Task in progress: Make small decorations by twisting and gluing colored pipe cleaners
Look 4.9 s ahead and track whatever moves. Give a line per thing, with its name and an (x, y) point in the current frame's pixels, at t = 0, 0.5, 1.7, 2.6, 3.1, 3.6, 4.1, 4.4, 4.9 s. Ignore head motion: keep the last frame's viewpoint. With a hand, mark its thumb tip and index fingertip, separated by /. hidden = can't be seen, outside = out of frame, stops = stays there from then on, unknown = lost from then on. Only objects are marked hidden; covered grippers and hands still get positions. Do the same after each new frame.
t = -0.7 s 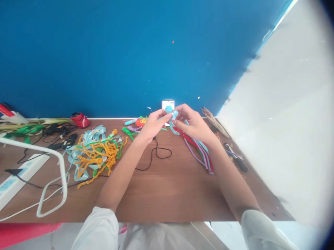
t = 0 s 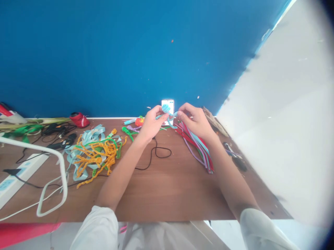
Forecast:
light blue pipe cleaner figure: (167, 112) (176, 118) (172, 115) (173, 118) (166, 113) (168, 114) (170, 113) (166, 111) (175, 120)
left hand: (171, 114)/(169, 113) (170, 118)/(175, 118) (173, 111)/(175, 120) (171, 117)/(173, 117) (172, 114)/(172, 118) (173, 117)/(173, 120) (175, 115)/(172, 119) (173, 112)/(170, 119) (173, 120)/(172, 124)
right hand: (177, 113)/(179, 116) (178, 112)/(182, 118) (182, 115)/(174, 116) (172, 120)/(174, 121) (173, 119)/(173, 117) (173, 114)/(175, 120) (176, 110)/(178, 116) (174, 118)/(172, 114) (174, 116)/(180, 124)

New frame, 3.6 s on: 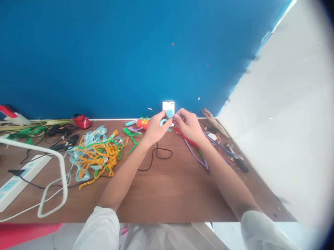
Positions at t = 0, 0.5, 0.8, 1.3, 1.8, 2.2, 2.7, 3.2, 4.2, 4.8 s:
light blue pipe cleaner figure: (169, 115) (170, 114) (167, 112) (175, 121) (174, 113) (167, 112) (176, 121) (166, 110) (169, 112) (165, 112)
left hand: (174, 118)/(173, 121) (175, 116)/(172, 120) (174, 113)/(171, 120) (174, 121)/(173, 125) (178, 118)/(176, 120) (175, 113)/(170, 121) (172, 122)/(174, 125) (172, 111)/(168, 119) (174, 117)/(171, 120) (176, 113)/(168, 124)
right hand: (173, 115)/(176, 121) (177, 111)/(178, 117) (175, 119)/(173, 115) (174, 117)/(181, 125) (177, 113)/(180, 122) (176, 118)/(176, 119) (177, 121)/(181, 127) (174, 118)/(172, 117) (176, 115)/(180, 122) (172, 123)/(171, 117)

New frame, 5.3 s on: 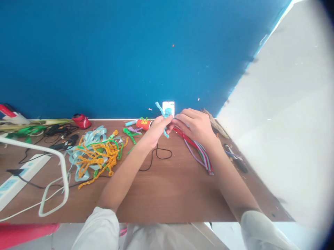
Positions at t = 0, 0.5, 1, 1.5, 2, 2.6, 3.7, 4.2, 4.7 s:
light blue pipe cleaner figure: (166, 114) (169, 112) (166, 111) (166, 113) (173, 117) (165, 111) (170, 113) (162, 110) (168, 112)
left hand: (176, 113)/(172, 126) (175, 114)/(174, 119) (172, 113)/(169, 119) (175, 113)/(170, 122) (174, 119)/(171, 122) (173, 114)/(170, 118) (172, 117)/(167, 121) (170, 112)/(166, 120) (175, 116)/(172, 123)
right hand: (176, 121)/(176, 123) (174, 119)/(179, 128) (175, 114)/(176, 123) (176, 119)/(172, 119) (175, 118)/(178, 123) (172, 120)/(172, 121) (174, 115)/(178, 124) (179, 118)/(173, 115) (178, 118)/(176, 122)

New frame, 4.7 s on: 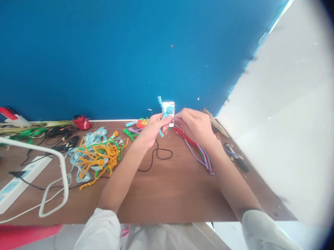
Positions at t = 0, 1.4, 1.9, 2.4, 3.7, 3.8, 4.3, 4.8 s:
light blue pipe cleaner figure: (167, 112) (165, 112) (166, 111) (172, 114) (173, 114) (176, 116) (173, 113) (171, 112)
right hand: (177, 118)/(176, 122) (174, 120)/(168, 119) (174, 119)/(172, 121) (171, 118)/(175, 122) (179, 119)/(181, 124) (179, 119)/(181, 123) (182, 111)/(182, 117) (173, 121)/(175, 126)

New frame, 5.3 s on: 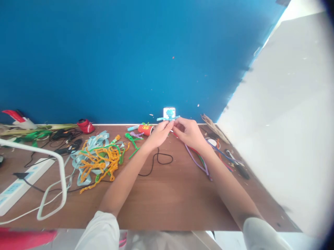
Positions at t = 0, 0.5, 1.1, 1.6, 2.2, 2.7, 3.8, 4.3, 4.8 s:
light blue pipe cleaner figure: (170, 117) (167, 117) (166, 117) (165, 114) (163, 115) (171, 118) (174, 119) (173, 120) (162, 119)
left hand: (174, 121)/(174, 128) (171, 119)/(172, 124) (170, 122)/(168, 125) (171, 119)/(168, 120) (167, 119)/(164, 120) (174, 122)/(170, 125) (176, 125)/(174, 124) (176, 130)/(173, 126) (161, 126)/(161, 124)
right hand: (173, 127)/(173, 129) (172, 129)/(171, 130) (172, 127)/(176, 133) (174, 126)/(178, 134) (172, 128)/(175, 135) (174, 123)/(174, 121) (176, 125)/(176, 121) (179, 125)/(177, 118) (188, 117)/(185, 118)

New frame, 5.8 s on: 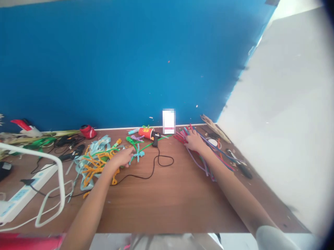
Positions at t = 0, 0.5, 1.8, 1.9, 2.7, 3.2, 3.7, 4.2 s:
light blue pipe cleaner figure: (138, 153) hidden (132, 149) stops
red pipe cleaner: hidden hidden (193, 121) (193, 123) (187, 124) (183, 129) (186, 120) (185, 130)
red pipe cleaner: hidden hidden (179, 118) (177, 124) (175, 127) (178, 135) (178, 127) (182, 136)
left hand: (134, 154)/(136, 154) (166, 144)/(165, 144) (173, 124)/(172, 132) (172, 126)/(172, 133) (166, 131)/(168, 136) (172, 138)/(177, 141) (171, 132)/(172, 136) (181, 137)/(179, 145)
right hand: (186, 143)/(186, 139) (188, 135)/(188, 137) (193, 113)/(195, 124) (195, 112)/(196, 123) (185, 121)/(185, 126) (181, 122)/(183, 131) (184, 119)/(183, 130) (180, 120)/(183, 130)

